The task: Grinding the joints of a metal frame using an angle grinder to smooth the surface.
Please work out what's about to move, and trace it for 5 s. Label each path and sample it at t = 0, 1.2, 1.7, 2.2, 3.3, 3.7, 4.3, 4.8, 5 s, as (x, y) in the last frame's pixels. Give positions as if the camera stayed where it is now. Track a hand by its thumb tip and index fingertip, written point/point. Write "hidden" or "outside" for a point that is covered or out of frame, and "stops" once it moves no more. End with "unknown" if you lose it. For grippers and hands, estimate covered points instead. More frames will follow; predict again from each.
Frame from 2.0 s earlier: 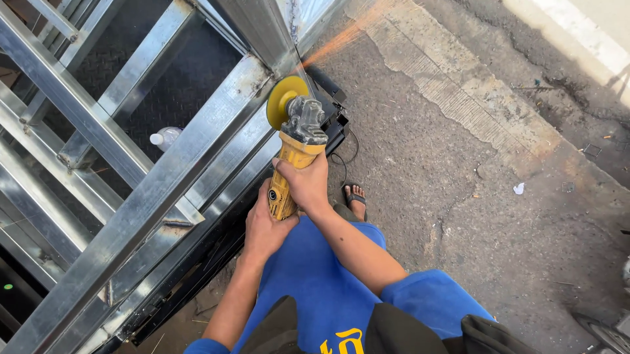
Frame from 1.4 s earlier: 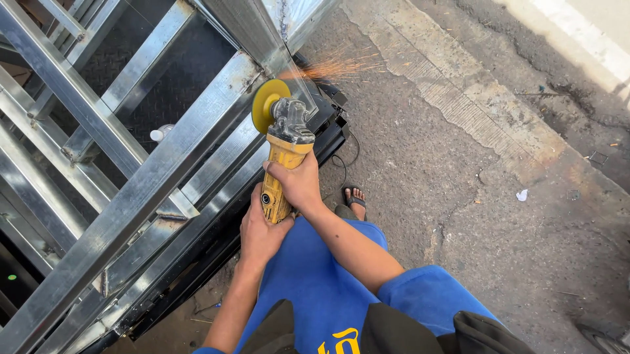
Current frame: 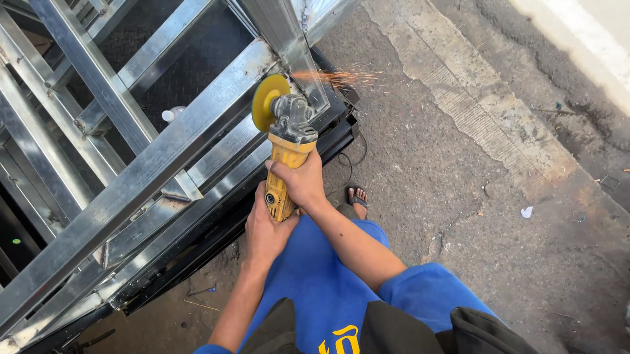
yellow angle grinder: (287, 153) (303, 166) (298, 151) stops
left hand: (297, 215)/(266, 179) (297, 218)/(280, 184) (280, 199)/(272, 164) (277, 194)/(272, 159) (282, 194)/(274, 159) stops
right hand: (271, 162)/(288, 142) (286, 163)/(300, 161) (284, 146)/(300, 146) stops

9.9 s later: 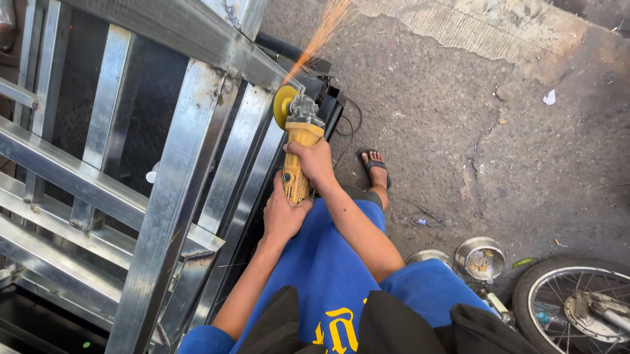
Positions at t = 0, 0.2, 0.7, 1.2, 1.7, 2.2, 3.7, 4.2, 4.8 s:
left hand: (308, 202)/(281, 172) (309, 201)/(280, 171) (310, 200)/(280, 172) (309, 203)/(278, 173) (308, 208)/(276, 177) (315, 211)/(279, 182) (323, 204)/(287, 178) (322, 201)/(289, 175) (314, 200)/(283, 171)
right hand: (284, 147)/(298, 140) (284, 146)/(298, 139) (283, 146)/(298, 139) (286, 147)/(298, 142) (283, 152)/(290, 149) (284, 156)/(289, 153) (288, 153)/(298, 147) (285, 152)/(299, 142) (283, 148)/(299, 137)

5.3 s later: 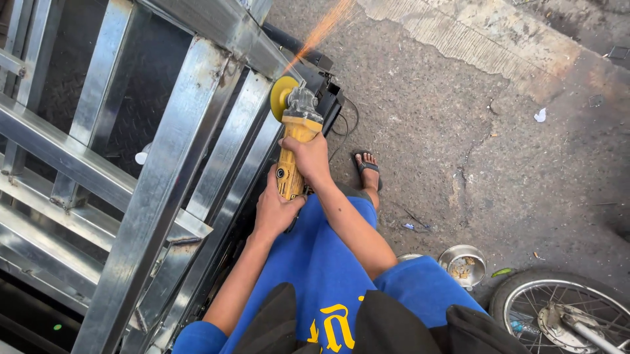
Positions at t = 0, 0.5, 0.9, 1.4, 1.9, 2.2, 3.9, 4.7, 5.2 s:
yellow angle grinder: (296, 138) (297, 133) (299, 134) (299, 138) (301, 134) (301, 134) hidden (303, 191) (306, 208)
left hand: (303, 196)/(275, 165) (302, 194)/(274, 161) (305, 193)/(276, 161) (309, 196)/(279, 165) (308, 191)/(280, 161) (308, 192)/(279, 160) (348, 221)/(356, 199) (297, 237)/(303, 221) (303, 258)/(303, 225)

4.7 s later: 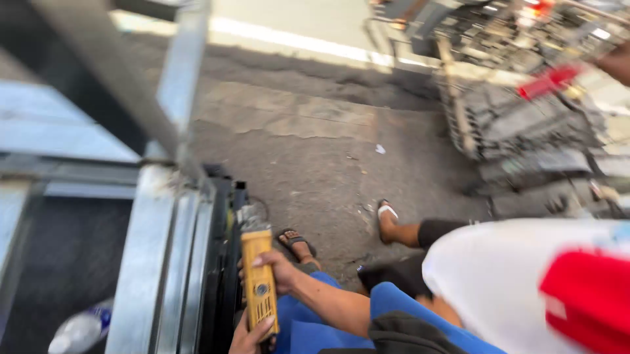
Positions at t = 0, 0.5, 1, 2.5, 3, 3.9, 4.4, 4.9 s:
yellow angle grinder: (257, 270) (269, 277) (277, 282) (357, 229) (360, 229) (370, 230) (375, 235) (371, 255)
left hand: (273, 315)/(269, 302) (289, 326)/(272, 301) (304, 332)/(273, 300) unknown
right hand: (257, 262)/(242, 263) (267, 282)/(257, 264) (273, 297)/(266, 274) (360, 209)/(351, 215) (360, 213)/(348, 214) (372, 215)/(359, 217) (378, 217)/(364, 223) (369, 242)/(357, 245)

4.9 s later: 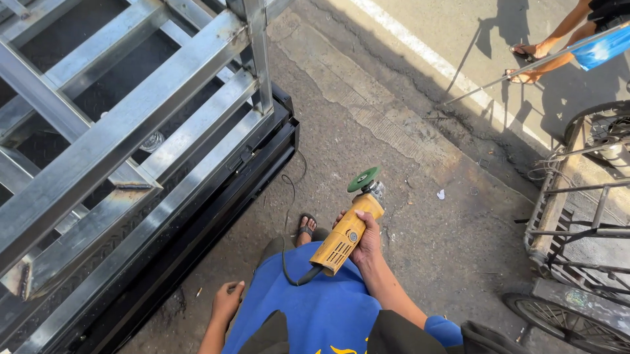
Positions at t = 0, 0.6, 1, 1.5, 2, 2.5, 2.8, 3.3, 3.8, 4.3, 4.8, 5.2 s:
yellow angle grinder: (350, 227) (332, 218) (338, 180) (315, 148) (314, 154) (281, 175) (279, 177) (285, 163) (269, 160) (269, 153) (270, 161) (275, 156)
left hand: (242, 283)/(240, 286) (306, 249)/(305, 230) (330, 219)/(326, 197) (315, 184)/(309, 164) (313, 186)/(307, 168) (282, 208)/(282, 202) unknown
right hand: (356, 213)/(345, 213) (332, 202)/(325, 201) (333, 166)/(327, 165) (321, 145)/(308, 135) (319, 150)/(306, 140) (285, 173)/(275, 168) (282, 182)/(271, 176) (282, 164)/(279, 157) (275, 157)/(273, 147) (274, 151)/(276, 143) (273, 156)/(271, 150) (277, 149)/(271, 148)

